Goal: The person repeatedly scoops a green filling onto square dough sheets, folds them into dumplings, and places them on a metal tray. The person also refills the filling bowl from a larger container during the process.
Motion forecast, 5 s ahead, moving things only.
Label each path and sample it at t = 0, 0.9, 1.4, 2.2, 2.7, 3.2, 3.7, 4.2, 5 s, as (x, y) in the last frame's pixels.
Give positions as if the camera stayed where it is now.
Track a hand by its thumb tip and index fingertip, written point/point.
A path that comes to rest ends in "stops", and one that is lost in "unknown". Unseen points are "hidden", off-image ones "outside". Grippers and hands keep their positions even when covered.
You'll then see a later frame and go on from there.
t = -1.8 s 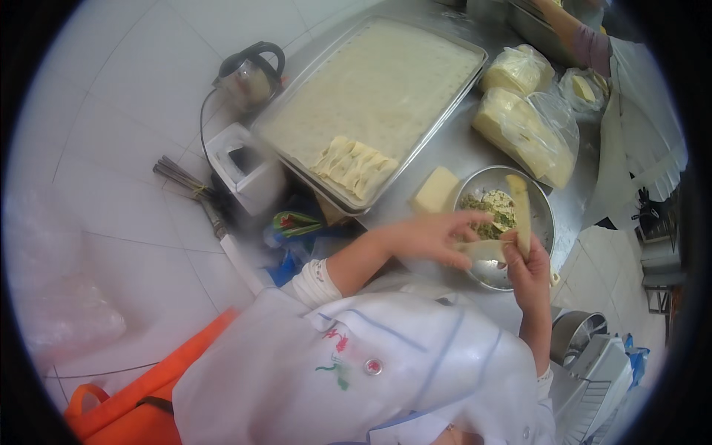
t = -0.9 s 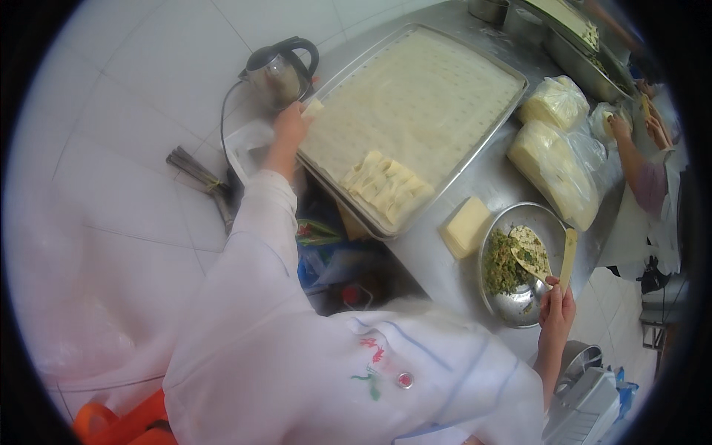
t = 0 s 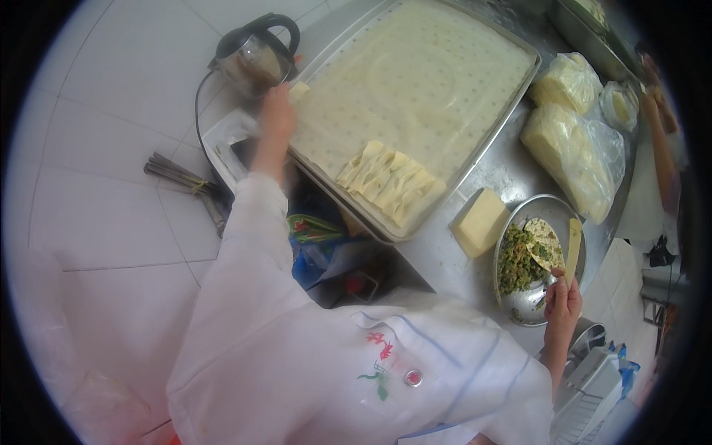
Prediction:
flat wooden spatula: (573, 251) (572, 255) (569, 271) (508, 291) (534, 307) (539, 260) (555, 292) (516, 289) (515, 254)
square dough wrapper: hidden hidden hidden (478, 211) (470, 226) (465, 254) (451, 252) (483, 267) (483, 244)
left hand: (294, 103)/(289, 86) (366, 155)/(360, 147) (483, 248)/(491, 235) (477, 220)/(475, 212) (455, 210)/(474, 200) (462, 241)/(478, 227) (452, 244)/(465, 234) (491, 255)/(501, 251) (487, 225)/(501, 223)
right hand: (562, 278)/(554, 272) (562, 284)/(554, 275) (561, 296)/(552, 287) (517, 316)/(521, 305) (531, 322)/(539, 308) (538, 283)/(543, 261) (559, 316)/(559, 300) (524, 312)/(523, 295) (516, 278)/(517, 264)

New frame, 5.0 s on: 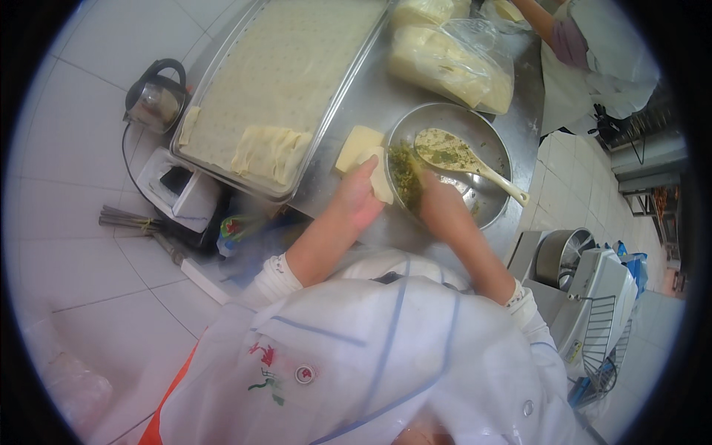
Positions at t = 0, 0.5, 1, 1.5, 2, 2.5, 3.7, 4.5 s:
flat wooden spatula: (418, 174) (402, 197) (419, 193) (430, 160) (422, 159) (441, 171) (406, 207) (379, 178)
square dough wrapper: (378, 176) (379, 185) (399, 183) (392, 169) (399, 145) (378, 135) (376, 208) (389, 163)
left hand: (373, 156)/(391, 151) (362, 163)/(379, 154) (374, 158)/(400, 152) (366, 149)/(395, 138) (375, 132)/(403, 118) (352, 124)/(378, 110) (353, 186)/(377, 176) (365, 153)/(400, 138)
right hand: (430, 196)/(427, 183) (422, 227)/(416, 192) (464, 220)/(449, 198) (463, 205)/(450, 176) (439, 211)/(432, 167) (459, 214)/(453, 175) (431, 229)/(418, 209) (405, 205)/(409, 187)

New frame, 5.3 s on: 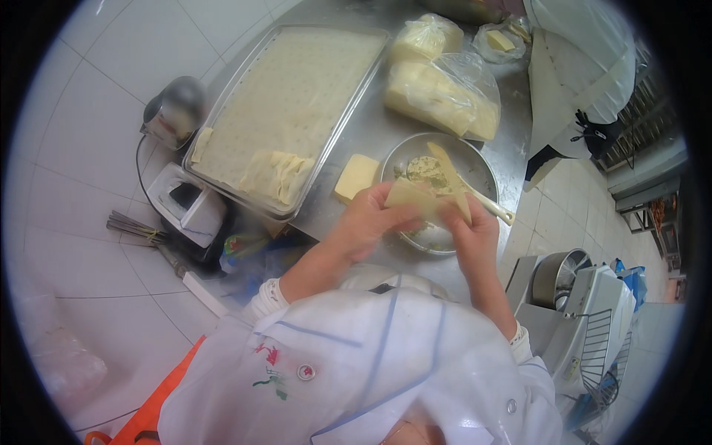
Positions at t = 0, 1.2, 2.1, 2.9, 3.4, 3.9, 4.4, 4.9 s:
flat wooden spatula: (451, 178) (438, 176) (459, 225) (403, 242) (426, 225) (447, 240) (443, 183) (411, 158)
square dough wrapper: (416, 198) (412, 219) (208, 136) (209, 148) stops
square dough wrapper: hidden hidden hidden hidden (359, 183) (351, 180) (348, 182) (384, 206)
left hand: (416, 206)/(423, 188) (402, 231)/(416, 204) (210, 137)/(205, 131) (372, 252)/(386, 244) (341, 189)/(346, 181) (354, 201)/(351, 194) (327, 170)/(342, 163) (370, 195)/(381, 185)
right hand: (440, 213)/(440, 205) (434, 207)/(430, 205) (462, 245)/(456, 250) (417, 263)/(419, 248) (418, 233)/(419, 227) (439, 252)/(449, 241) (436, 208)/(433, 206) (410, 189)/(411, 179)

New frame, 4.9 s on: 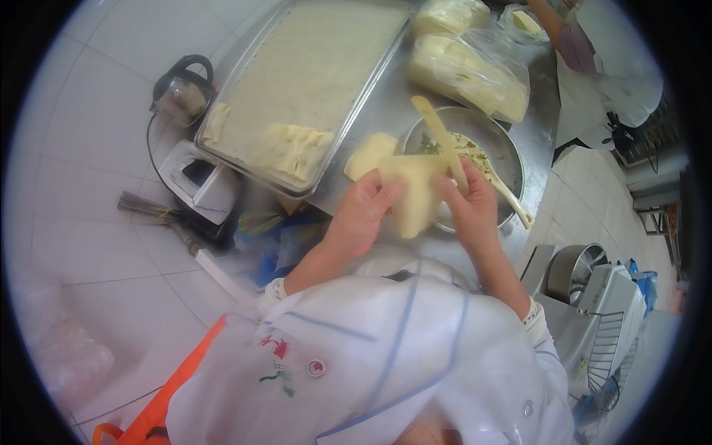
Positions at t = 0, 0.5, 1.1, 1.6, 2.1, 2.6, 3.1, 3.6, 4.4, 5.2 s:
flat wooden spatula: (442, 140) (420, 136) (415, 144) (387, 102) (474, 230) (460, 192) (433, 206) (433, 196) (414, 189) (457, 198)
square dough wrapper: (412, 191) (408, 187) (402, 183) (308, 168) (364, 186) (376, 201) (406, 205) (402, 199) (394, 190) (399, 162)
square dough wrapper: hidden (419, 198) (411, 196) (375, 138) (359, 157) stops
left hand: (397, 179)/(408, 167) (404, 185)/(405, 177) (401, 179)/(405, 172) (300, 174)/(289, 147) (325, 173)/(354, 155) (366, 188)/(384, 181) (403, 181)/(420, 175) (394, 177)/(411, 170) (376, 169)/(395, 157) (367, 140)/(395, 127)
right hand: (440, 174)/(441, 163) (418, 178)/(422, 178) (418, 181)/(413, 177) (409, 126)/(400, 128) (501, 244)/(494, 237) (478, 226)/(475, 213) (447, 240)/(443, 219) (450, 238)/(446, 207) (437, 235)/(429, 198) (474, 224)/(469, 206)

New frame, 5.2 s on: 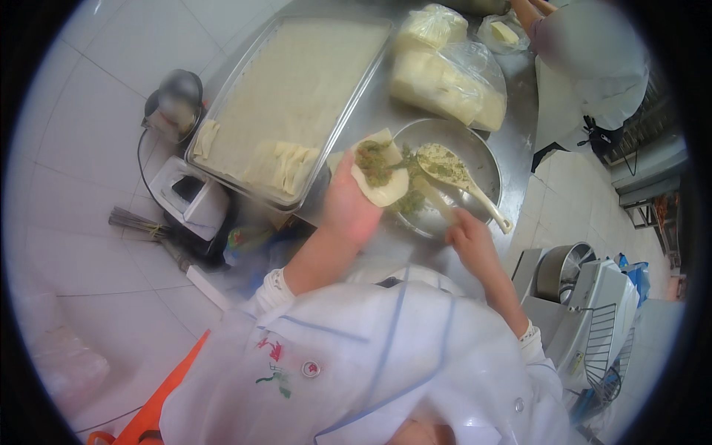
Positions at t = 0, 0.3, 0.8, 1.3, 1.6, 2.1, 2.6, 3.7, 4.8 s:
flat wooden spatula: (437, 202) (448, 165) (454, 144) (432, 171) (449, 147) (452, 138) (398, 159) (367, 156) (429, 155)
square dough wrapper: (379, 169) (387, 172) (406, 174) (400, 170) (408, 159) (405, 163) (394, 151) (375, 138) (409, 167)
left hand: (350, 150)/(375, 137) (358, 155)/(385, 143) (378, 153)/(408, 144) (375, 149)/(406, 137) (378, 142)/(408, 133) (377, 147)/(402, 140) (364, 140)/(388, 123) (347, 132)/(387, 118) (412, 158)/(422, 160)
right hand: (456, 226)/(450, 210) (453, 202)/(446, 190) (435, 179)/(439, 172) (438, 189)/(433, 169) (449, 182)/(450, 167) (427, 173)/(441, 156) (426, 199)/(415, 164) (402, 177)/(401, 161) (442, 173)/(445, 172)

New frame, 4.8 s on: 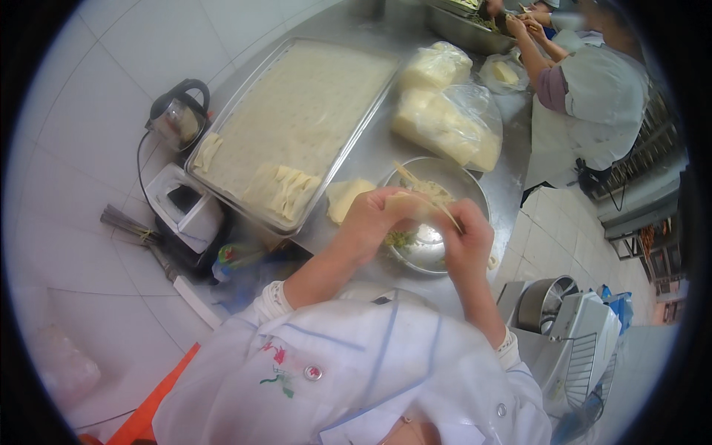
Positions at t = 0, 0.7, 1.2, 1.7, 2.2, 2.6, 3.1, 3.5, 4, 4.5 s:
flat wooden spatula: (428, 196) (438, 189) (445, 189) (468, 203) (472, 204) (412, 234) (421, 181) (416, 184) (421, 243) (401, 244)
square dough wrapper: (409, 207) (417, 220) (286, 151) (223, 144) (217, 153) stops
square dough wrapper: (347, 198) (347, 198) (347, 198) (347, 198) (347, 198) (359, 203) (387, 214) (387, 226) (364, 244) (382, 240)
left hand: (413, 198)/(421, 200) (394, 213)/(414, 193) (284, 161)/(286, 163) (218, 159)/(215, 148) (284, 153)/(284, 137) (355, 206)/(352, 201) (352, 202)/(371, 190) (371, 241)/(370, 234) (362, 247)/(366, 232) (375, 219)/(394, 216)
right hand: (439, 214)/(442, 213) (442, 220)/(434, 222) (452, 214)/(442, 209) (468, 231)/(461, 228) (471, 235)/(460, 231) (428, 254)/(420, 263) (423, 210)/(411, 215) (427, 219)/(420, 214) (430, 270)/(428, 247) (412, 273)/(407, 245)

